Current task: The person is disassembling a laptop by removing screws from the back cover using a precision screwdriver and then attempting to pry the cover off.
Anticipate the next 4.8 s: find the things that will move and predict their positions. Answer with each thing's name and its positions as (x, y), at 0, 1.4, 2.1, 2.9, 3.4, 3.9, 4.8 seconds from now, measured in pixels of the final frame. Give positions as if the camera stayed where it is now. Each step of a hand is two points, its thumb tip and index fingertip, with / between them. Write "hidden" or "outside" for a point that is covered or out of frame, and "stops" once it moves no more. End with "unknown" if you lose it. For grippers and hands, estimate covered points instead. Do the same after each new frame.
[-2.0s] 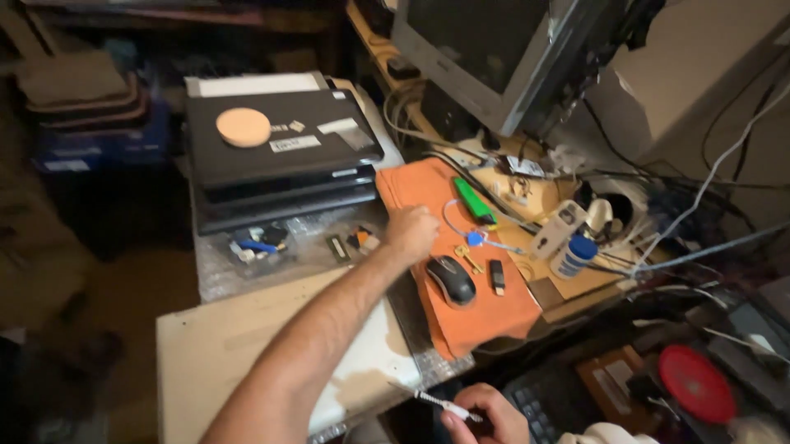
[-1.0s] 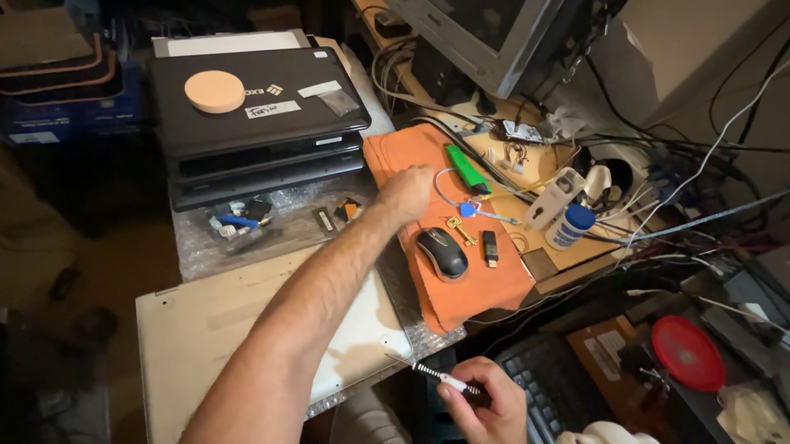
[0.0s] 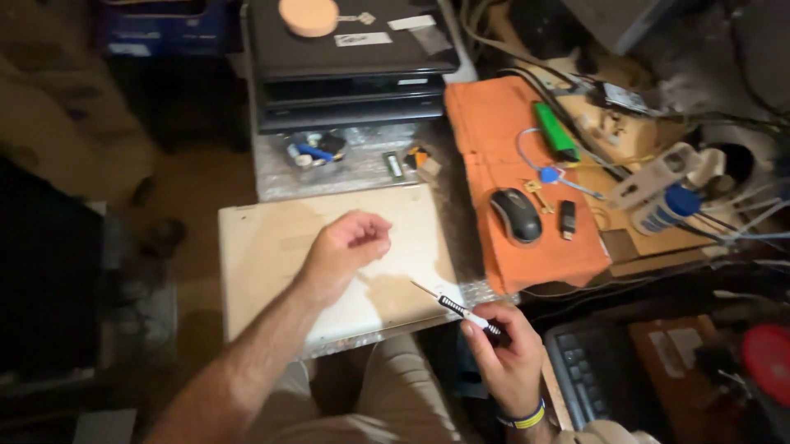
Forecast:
precision screwdriver: (459, 310) (401, 291) (414, 271) (446, 320) (428, 355) (426, 353) (455, 354)
left hand: (387, 247)/(388, 229) (350, 275)/(348, 254) (364, 253)/(359, 230) (377, 353)/(377, 333) (399, 403)/(405, 363) (402, 401)/(408, 360) (389, 319)/(386, 334)
right hand: (467, 324)/(477, 316) (411, 298)/(418, 294) (421, 272)/(423, 272) (452, 332)/(463, 324) (424, 356)/(431, 348) (422, 356)/(430, 350) (454, 357)/(463, 351)

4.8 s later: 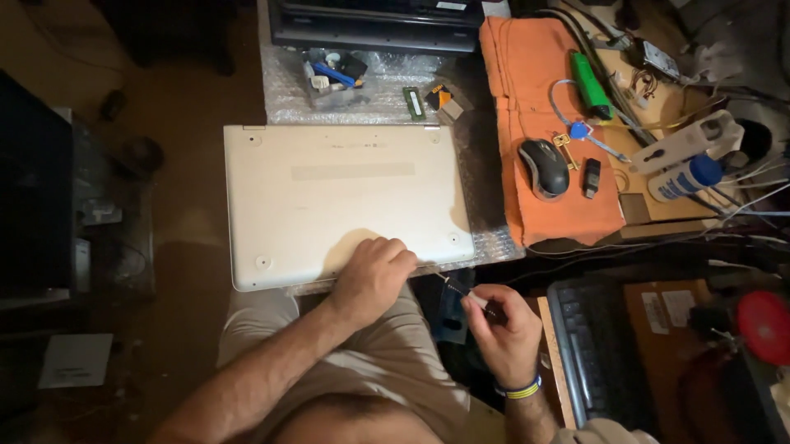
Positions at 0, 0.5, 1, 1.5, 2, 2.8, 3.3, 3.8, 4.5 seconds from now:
precision screwdriver: (470, 297) (450, 288) (448, 287) (450, 280) (453, 279) (452, 272) stops
left hand: (405, 259)/(401, 274) (396, 262)/(390, 261) (400, 265)/(398, 240) (405, 261)/(405, 238) (405, 258)/(405, 235) (408, 248)/(404, 242) (407, 255)/(407, 249) (396, 252)/(402, 250) (403, 254)/(407, 244)
right hand: (469, 300)/(478, 295) (458, 297)/(469, 292) (454, 294)/(462, 291) (455, 286)/(462, 281) (457, 285)/(465, 280) (452, 279)/(465, 277) (454, 277)/(462, 277) stops

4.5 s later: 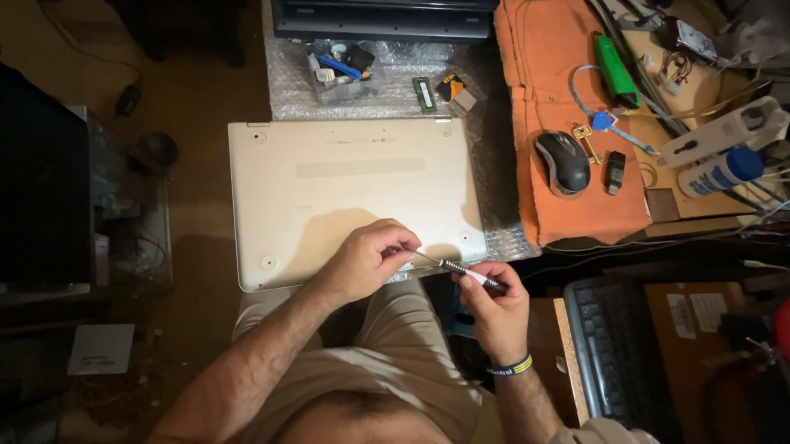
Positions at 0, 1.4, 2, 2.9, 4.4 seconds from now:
precision screwdriver: (462, 270) (447, 296) (463, 292) (344, 256) (340, 255)
left hand: (415, 254)/(418, 244) (420, 310)/(426, 272) (411, 289)/(412, 281) (338, 247)/(338, 254) (335, 250)/(334, 256)
right hand: (464, 277)/(474, 271) (449, 306)/(459, 299) (467, 307)/(482, 301) (417, 267)/(419, 259) (415, 265)/(412, 262)

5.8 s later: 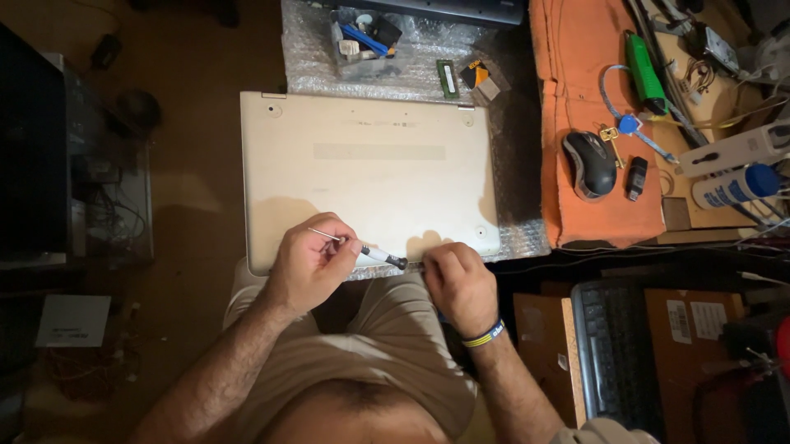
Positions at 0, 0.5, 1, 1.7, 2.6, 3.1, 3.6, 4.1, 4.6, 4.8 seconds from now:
precision screwdriver: (362, 248) (362, 247) (378, 282) (450, 302) (450, 295) (451, 292) (454, 288) (462, 280) stops
left hand: (356, 241)/(354, 247) (356, 243)/(354, 249) (375, 273)/(375, 277) (437, 294)/(436, 295) (436, 281)/(440, 287) (438, 274)/(438, 294) (410, 277)/(416, 265) (416, 271)/(419, 250) (428, 277)/(445, 228) (428, 276)/(448, 230)
right hand: (428, 260)/(430, 255) (429, 258)/(433, 253) (432, 260)/(436, 253) (455, 326)/(461, 312) (454, 313)/(460, 304) (456, 306)/(462, 299) (451, 300)/(468, 287) (455, 287)/(484, 293) stops

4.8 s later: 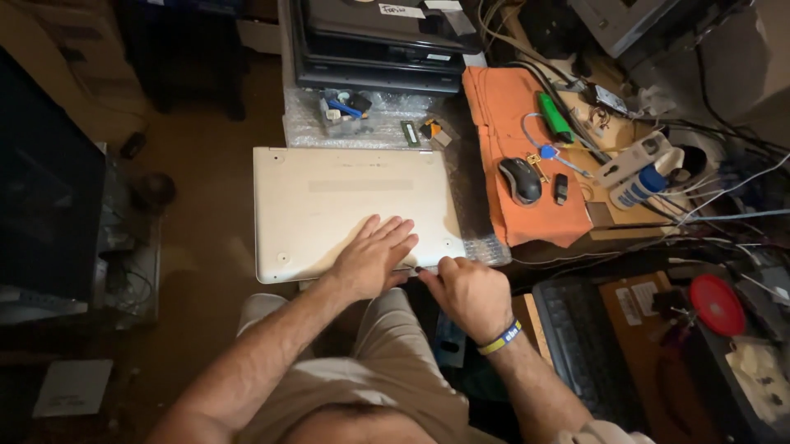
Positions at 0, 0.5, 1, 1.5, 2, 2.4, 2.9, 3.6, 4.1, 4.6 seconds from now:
precision screwdriver: (428, 270) (427, 269) (428, 268) (426, 268) (424, 269) (420, 271) (446, 268) (459, 225) (456, 228) (458, 232)
left hand: (405, 279)/(417, 239) (394, 287)/(417, 237) (390, 286)/(416, 236) (389, 287)/(415, 238) (391, 286)/(417, 237) (392, 286)/(416, 236) (387, 274)/(386, 228) (272, 205)/(260, 196) (277, 184)/(269, 178) (281, 178)/(276, 175)
right hand: (424, 277)/(449, 280) (420, 274)/(446, 277) (420, 273)/(447, 274) (417, 280)/(433, 263) (419, 280)/(429, 269) (416, 278)/(431, 275) (445, 276)/(451, 266) (448, 228)/(458, 212) (440, 238)/(454, 216) (438, 242)/(455, 221)

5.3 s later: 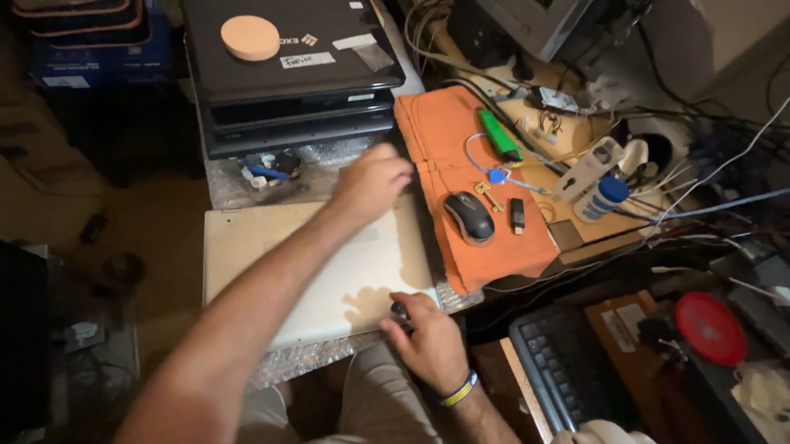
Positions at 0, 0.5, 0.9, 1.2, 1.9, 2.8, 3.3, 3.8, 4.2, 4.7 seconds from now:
precision screwdriver: (401, 314) (408, 321) (409, 318) (414, 318) (391, 333) (396, 333) (384, 363) (373, 371) (346, 372) (337, 375)
left hand: (407, 175)/(403, 187) (439, 160)/(444, 167) (442, 164)/(449, 166) (394, 190)/(393, 196) (295, 345)/(291, 355) (301, 342)/(294, 346) (302, 340)/(296, 346) (292, 343)/(288, 355) (300, 349)/(293, 346) (302, 347)/(295, 342)
right hand: (384, 322)/(394, 295) (389, 326)/(397, 297) (391, 324)/(400, 298) (398, 326)/(404, 300) (374, 341)/(376, 313) (383, 339)/(381, 313) (374, 371)/(378, 351) (364, 377)/(370, 358) (351, 387)/(350, 367) (341, 390)/(339, 371)

